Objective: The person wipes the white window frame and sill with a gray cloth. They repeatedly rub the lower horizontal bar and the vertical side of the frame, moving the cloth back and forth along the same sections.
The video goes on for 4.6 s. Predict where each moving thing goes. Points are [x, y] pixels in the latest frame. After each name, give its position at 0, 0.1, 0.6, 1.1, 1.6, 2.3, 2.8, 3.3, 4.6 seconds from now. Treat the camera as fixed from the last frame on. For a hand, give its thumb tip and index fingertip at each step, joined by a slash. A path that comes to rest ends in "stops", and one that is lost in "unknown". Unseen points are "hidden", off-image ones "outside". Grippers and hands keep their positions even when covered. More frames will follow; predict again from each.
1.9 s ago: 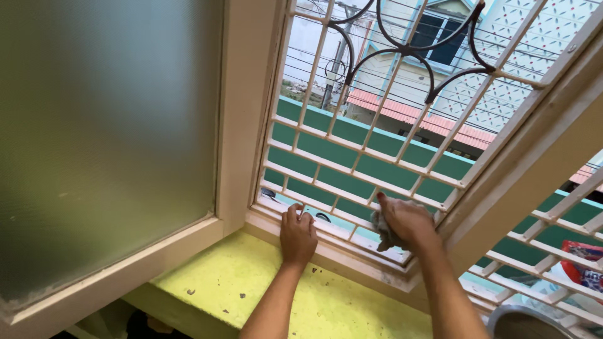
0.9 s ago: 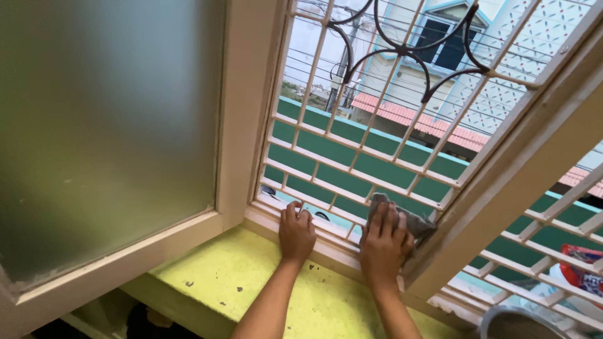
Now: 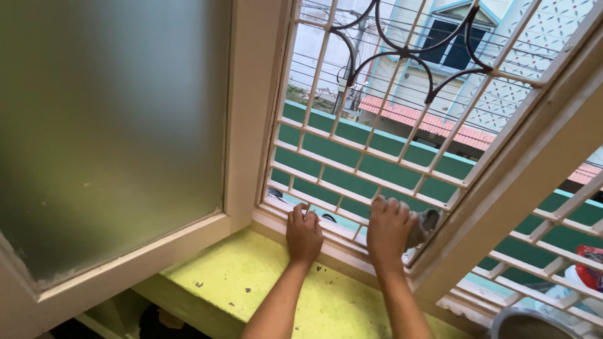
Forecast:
gray cloth: [413, 224] [409, 224] [380, 212] [352, 200] [335, 201] [352, 200] [349, 211] [351, 198] [351, 201]
right hand: [374, 211]/[382, 197] [378, 218]/[384, 198] [373, 203]/[380, 195] [312, 205]/[324, 183] [313, 196]/[317, 187] [331, 218]/[338, 187] [316, 199]/[336, 192] [328, 193]/[334, 181] [323, 194]/[327, 184]

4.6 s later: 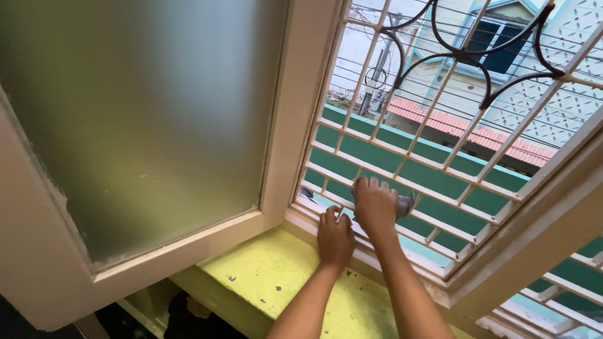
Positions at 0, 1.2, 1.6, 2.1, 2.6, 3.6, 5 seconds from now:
gray cloth: [388, 202] [395, 236] [402, 225] [401, 233] [387, 236] [416, 248] [433, 254]
right hand: [358, 194]/[362, 184] [359, 220]/[375, 218] [385, 224]/[388, 207] [388, 245]/[397, 220] [358, 224]/[378, 222] [416, 267]/[412, 236] [435, 254]/[448, 237]

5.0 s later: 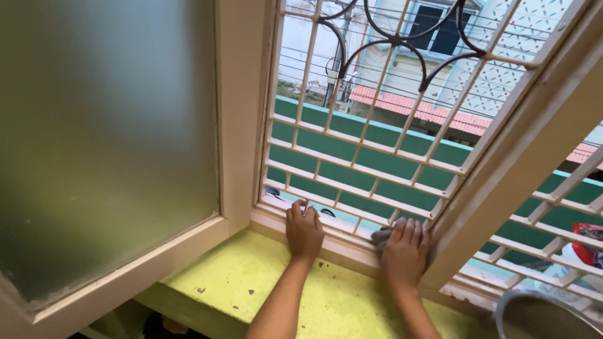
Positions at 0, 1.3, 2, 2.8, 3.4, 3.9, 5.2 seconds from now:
gray cloth: [394, 236] [349, 228] [360, 257] [331, 219] [300, 203] [300, 196] [311, 201]
left hand: [316, 214]/[314, 213] [314, 216]/[313, 213] [313, 212]/[315, 209] [320, 205]/[319, 199] [312, 200]/[312, 193] [324, 200]/[319, 189] [324, 235]/[325, 202]
right hand: [395, 236]/[405, 218] [319, 211]/[338, 212] [368, 228]/[364, 219] [363, 231]/[370, 215] [338, 250]/[336, 238] [336, 255]/[335, 244] [335, 255]/[335, 244]

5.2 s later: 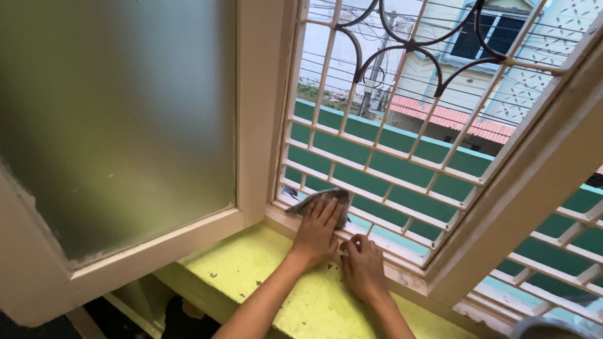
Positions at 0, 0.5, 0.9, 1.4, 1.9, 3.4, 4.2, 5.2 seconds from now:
gray cloth: [324, 202] [320, 205] [314, 197] [315, 195] [309, 194] [284, 189] [304, 213] [291, 203]
left hand: [335, 236]/[338, 204] [356, 224]/[340, 211] [346, 213]/[349, 198] [334, 209]/[333, 188] [323, 204]/[325, 186] [293, 194]/[297, 183] [321, 215]/[293, 199] [313, 198]/[306, 199]

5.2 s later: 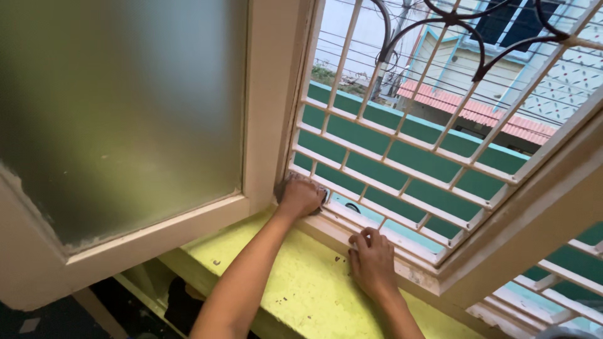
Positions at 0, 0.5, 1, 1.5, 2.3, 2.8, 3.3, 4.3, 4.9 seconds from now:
gray cloth: [298, 192] [294, 188] [290, 200] [341, 234] [351, 212] [341, 216] [307, 213] [350, 244] [410, 261]
left hand: [321, 189]/[314, 189] [320, 196]/[316, 189] [313, 213]/[294, 195] [363, 263]/[362, 238] [374, 217]/[366, 221] [373, 226]/[364, 213] [338, 221]/[314, 201] [379, 264]/[368, 241] [433, 278]/[435, 255]
right hand: [352, 252]/[352, 241] [350, 253]/[351, 242] [372, 240]/[372, 236] [408, 234]/[407, 230] [403, 236]/[402, 232] [401, 239]/[402, 235] [393, 240]/[391, 237] [468, 250]/[468, 244] [515, 261]/[513, 255]

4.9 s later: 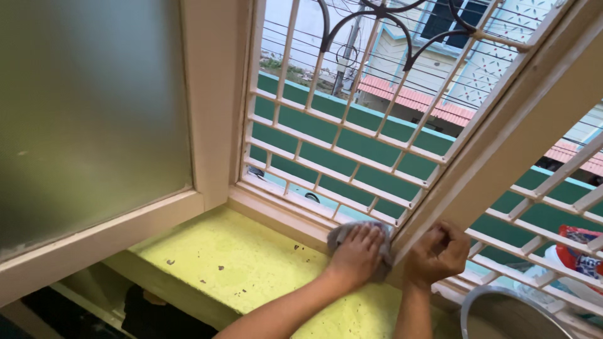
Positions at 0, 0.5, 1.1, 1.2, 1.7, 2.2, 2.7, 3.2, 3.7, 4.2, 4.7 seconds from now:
gray cloth: [359, 240] [368, 237] [362, 236] [363, 246] [395, 254] [483, 154] [409, 225] [388, 247] [332, 233] [362, 242] [371, 248]
left hand: [379, 253]/[381, 232] [386, 224]/[374, 226] [380, 262]/[379, 244] [381, 275]/[377, 261] [381, 232]/[395, 239] [480, 162]/[481, 140] [399, 245]/[407, 220] [389, 269]/[397, 254] [326, 231]/[333, 220] [388, 279]/[388, 246] [380, 280]/[385, 244]
right hand: [442, 229]/[440, 224] [440, 228]/[439, 223] [442, 231]/[441, 224] [442, 229]/[442, 224] [463, 235]/[460, 232] [455, 240]/[453, 232] [453, 239]/[452, 232] stops

